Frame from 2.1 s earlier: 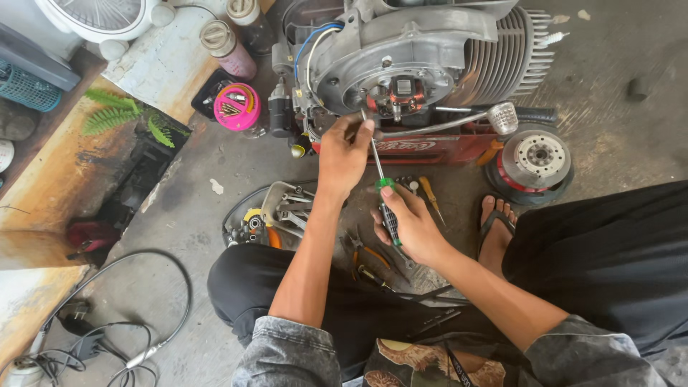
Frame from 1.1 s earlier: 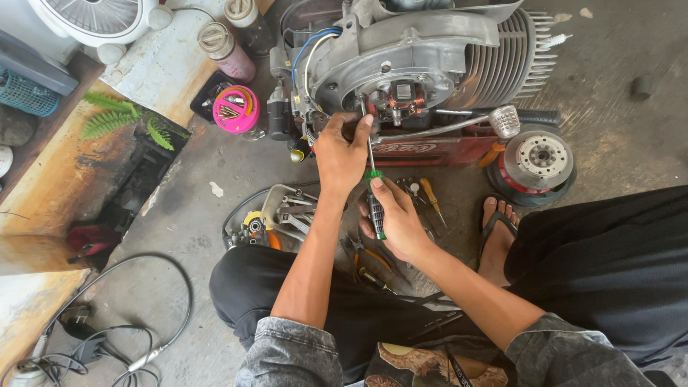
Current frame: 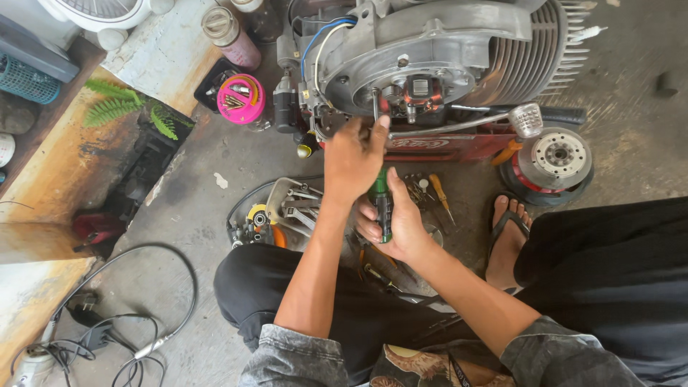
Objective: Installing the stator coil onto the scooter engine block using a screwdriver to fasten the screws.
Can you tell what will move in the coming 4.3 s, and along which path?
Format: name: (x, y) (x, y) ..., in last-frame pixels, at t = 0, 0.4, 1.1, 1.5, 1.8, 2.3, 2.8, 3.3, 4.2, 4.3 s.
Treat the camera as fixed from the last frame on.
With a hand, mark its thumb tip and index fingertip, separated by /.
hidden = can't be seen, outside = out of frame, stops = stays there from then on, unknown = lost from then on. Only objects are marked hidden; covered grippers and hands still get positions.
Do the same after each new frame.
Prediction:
green and black screwdriver: (381, 181) (377, 196) (376, 178) (379, 179) (373, 180) (374, 180) (377, 179) (377, 183) (430, 183) (432, 180)
left hand: (381, 119)/(381, 129) (377, 121)/(396, 145) (383, 129)/(374, 133) (379, 126)/(383, 131) (384, 127)/(379, 128) (380, 127)/(380, 127) (382, 131)/(384, 130) (388, 132)/(394, 132) (426, 116)/(427, 115) (424, 114)/(424, 111)
right hand: (392, 173)/(360, 197) (389, 176)/(362, 205) (379, 179)/(365, 193) (375, 180)/(368, 187) (372, 181)/(365, 185) (372, 186)/(371, 183) (383, 183)/(379, 188) (377, 190)/(372, 194) (433, 193)/(423, 198) (436, 188)/(425, 193)

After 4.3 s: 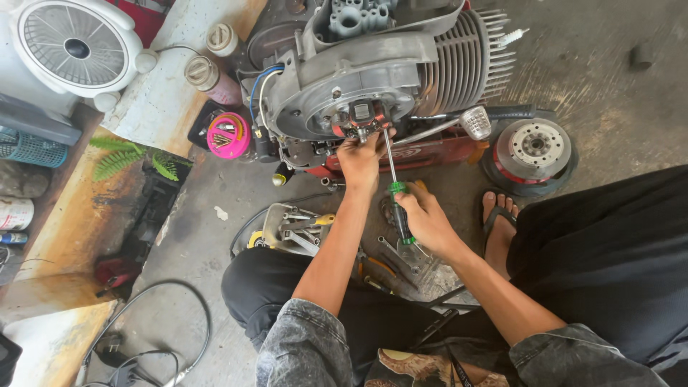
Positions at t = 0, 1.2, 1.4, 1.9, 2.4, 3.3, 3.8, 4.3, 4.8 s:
green and black screwdriver: (396, 188) (390, 189) (385, 190) stops
right hand: (400, 196)/(392, 201) (393, 200)/(386, 197) (383, 199)/(380, 195) (379, 197)/(380, 192) (384, 198)/(383, 191) (379, 197)/(371, 199) (388, 193)/(367, 191) (393, 194)/(382, 183) (391, 184)/(365, 197)

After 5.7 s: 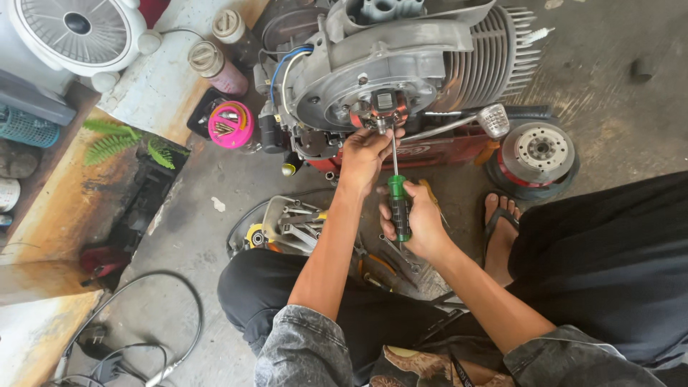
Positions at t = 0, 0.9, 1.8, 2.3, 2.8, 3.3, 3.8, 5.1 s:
left hand: (395, 130)/(389, 128) (398, 128)/(390, 123) (399, 134)/(398, 137) (396, 134)/(395, 139) (401, 128)/(389, 128) (405, 135)/(397, 139) (409, 132)/(403, 140) (397, 130)/(384, 122)
right hand: (406, 184)/(380, 193) (395, 180)/(385, 187) (392, 166)/(382, 163) (390, 165)/(386, 165) (383, 164)/(385, 168) (383, 161)/(387, 165) (387, 165)/(389, 168) (387, 169)/(389, 174)

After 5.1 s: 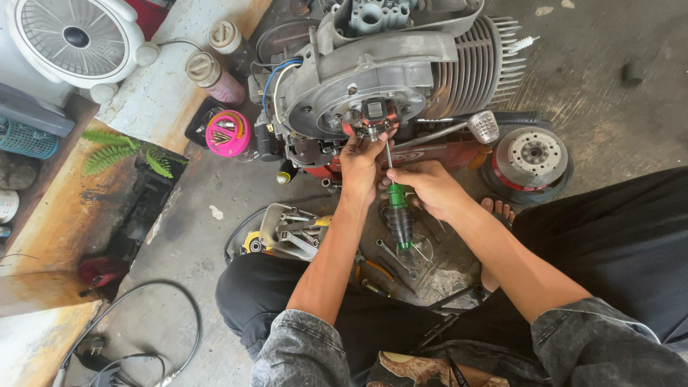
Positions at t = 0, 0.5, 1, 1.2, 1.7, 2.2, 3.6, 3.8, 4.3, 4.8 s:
green and black screwdriver: (396, 192) (397, 192) (395, 194) (395, 193) (392, 194) (393, 194) (398, 193) (398, 194) (408, 205) (429, 201)
left hand: (389, 134)/(377, 127) (391, 135)/(378, 130) (389, 135)/(377, 135) (389, 134)/(377, 129) (389, 138)/(377, 128) (389, 136)/(378, 132) (389, 136)/(378, 128) (390, 134)/(380, 126) (379, 141)/(381, 145) (377, 168)/(377, 167)
right hand: (380, 173)/(382, 178) (379, 171)/(382, 178) (378, 168)/(380, 175) (377, 170)/(382, 180) (384, 172)/(385, 176) (379, 167)/(380, 174) (379, 168)/(381, 177) (380, 170)/(384, 180) (394, 188)/(399, 195) (416, 199)/(417, 203)

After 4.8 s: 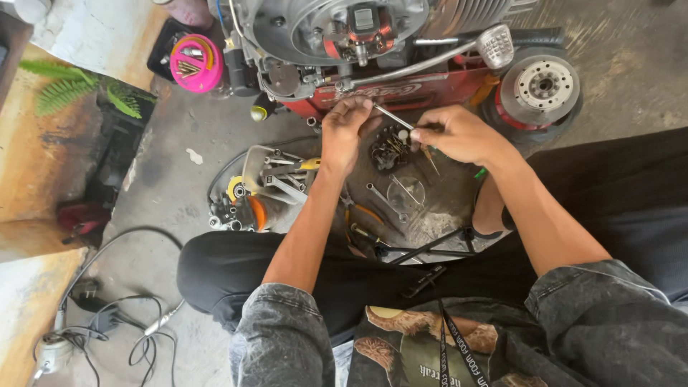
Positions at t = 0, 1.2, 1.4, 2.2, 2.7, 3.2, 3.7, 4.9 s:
green and black screwdriver: (428, 140) (439, 131) (438, 131) (410, 158) (353, 149) (335, 134) stops
left hand: (369, 101)/(369, 101) (407, 157)/(405, 154) (405, 157)/(403, 154) (380, 138)/(379, 136) (304, 73)/(331, 83) (326, 66)/(324, 67) (328, 62)/(326, 67) (334, 70)/(330, 65)
right hand: (413, 138)/(414, 143) (434, 134)/(431, 135) (432, 132)/(430, 133) (399, 149)/(392, 154) (339, 121)/(334, 131) (319, 105)/(317, 116) (320, 103)/(318, 116) (306, 108)/(311, 115)

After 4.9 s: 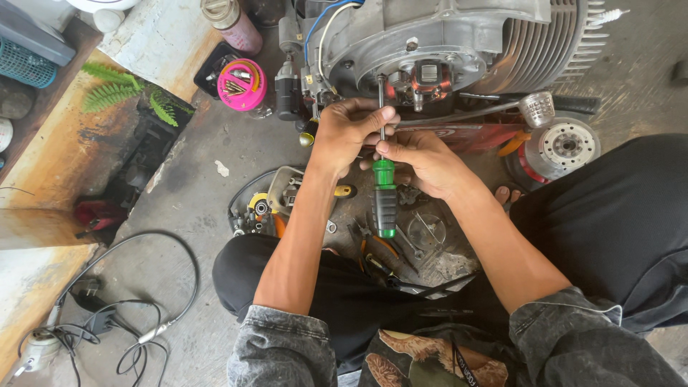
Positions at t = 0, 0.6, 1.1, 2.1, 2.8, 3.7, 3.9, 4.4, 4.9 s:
green and black screwdriver: (384, 170) (385, 169) (385, 169) (387, 169) (388, 170) (385, 169) (384, 168) (381, 183) (434, 195)
left hand: (395, 112)/(389, 107) (399, 117)/(391, 117) (396, 113)/(392, 116) (391, 110)/(384, 110) (389, 107)/(387, 107) (381, 80)/(378, 88) (384, 80)/(378, 87) (370, 97)/(368, 102) (379, 139)/(380, 135)
right hand: (369, 143)/(370, 149) (376, 147)/(373, 157) (374, 146)/(377, 155) (379, 138)/(373, 154) (377, 138)/(379, 150) (380, 141)/(382, 151) (379, 142)/(383, 152) (370, 160)/(375, 172) (423, 183)/(418, 189)

